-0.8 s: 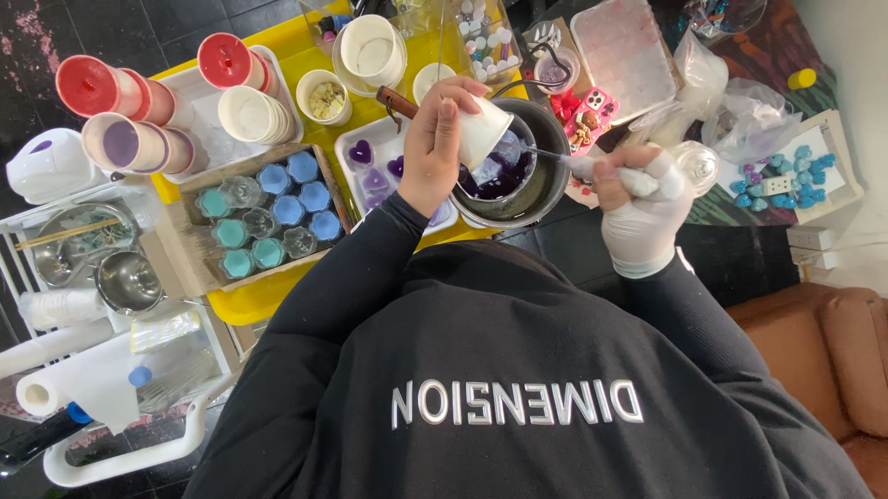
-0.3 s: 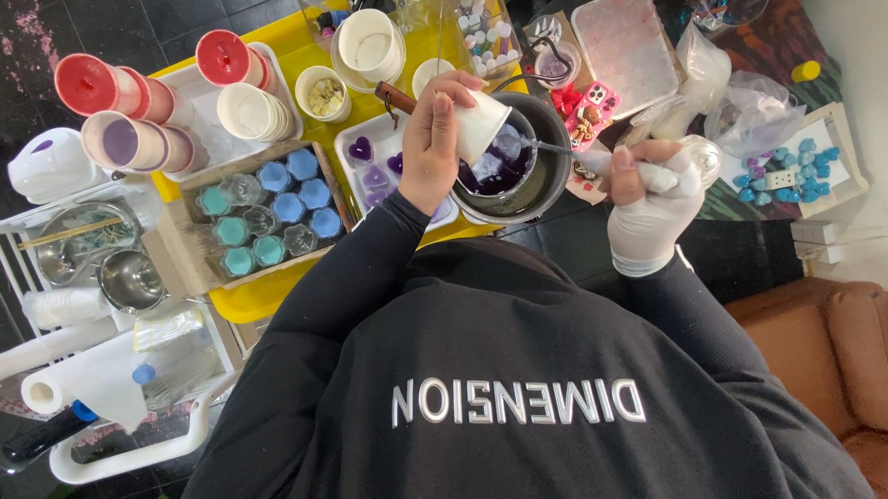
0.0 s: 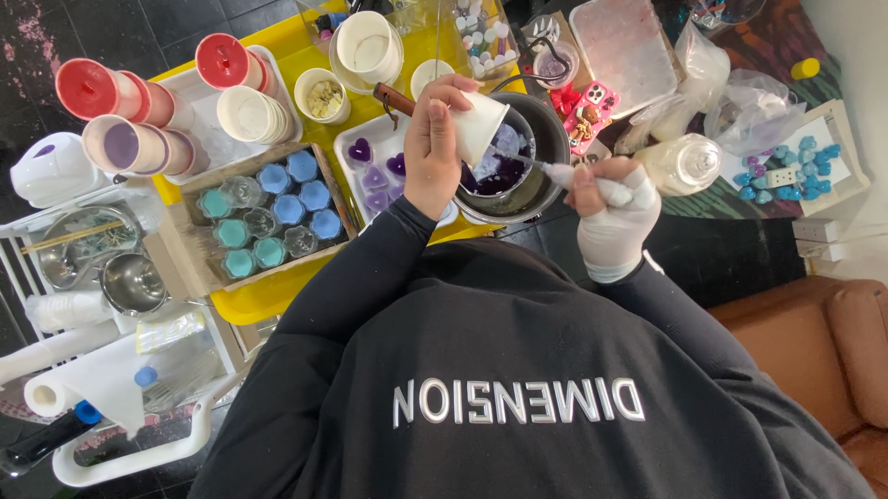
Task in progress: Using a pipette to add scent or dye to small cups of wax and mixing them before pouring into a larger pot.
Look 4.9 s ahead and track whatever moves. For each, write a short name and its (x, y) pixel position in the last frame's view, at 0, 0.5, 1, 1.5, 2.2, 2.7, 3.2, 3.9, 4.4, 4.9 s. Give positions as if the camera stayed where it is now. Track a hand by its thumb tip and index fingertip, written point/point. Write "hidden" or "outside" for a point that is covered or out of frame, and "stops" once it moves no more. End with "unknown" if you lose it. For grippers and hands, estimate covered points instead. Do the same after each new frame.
white paper cup: (477, 128) (469, 126) (469, 127) (468, 128) (461, 127) (460, 128) (466, 132) (468, 142) (441, 157) (410, 195)
metal spoon with white wrapped handle: (551, 169) (560, 166) (561, 167) (555, 175) (552, 188) (564, 188) (557, 177) (545, 173) (569, 173) (536, 172)
left hand: (439, 105)/(465, 109) (423, 112)/(451, 110) (421, 117)/(451, 113) (425, 122)/(451, 117) (402, 118)/(438, 110) (399, 118)/(436, 109) (427, 107)/(451, 86) (429, 115)/(461, 102) (386, 118)/(431, 104) (369, 169)/(410, 158)
right hand: (582, 172)/(587, 179) (595, 168)/(598, 173) (593, 168)/(594, 174) (594, 171)/(601, 178) (590, 182)/(597, 189) (607, 187)/(615, 189) (578, 196)/(600, 191) (562, 184)/(578, 188) (635, 172)/(635, 174) (552, 182)/(573, 174)

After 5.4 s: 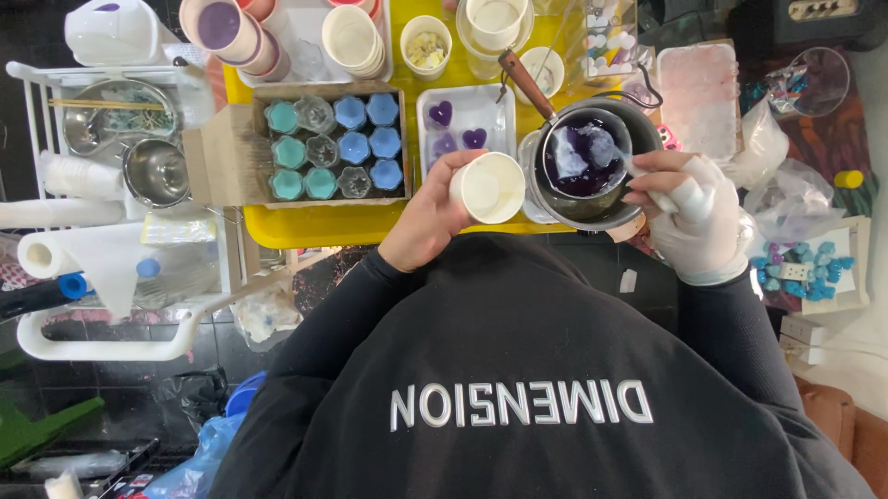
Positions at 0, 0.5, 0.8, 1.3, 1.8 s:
white paper cup: (490, 187) (367, 90) (307, 5) (313, 16) (313, 16)
metal spoon with white wrapped handle: (634, 169) (613, 170) (583, 191) (588, 167) (630, 161)
left hand: (484, 212)/(482, 155) (407, 120)/(345, 71) (356, 36)/(293, 4) (367, 55)/outside (482, 107)/(499, 74)
right hand: (625, 190)/(644, 181) (606, 195)/(618, 184) (578, 216)/(589, 203) (585, 195)/(603, 189) (634, 187)/(651, 181)

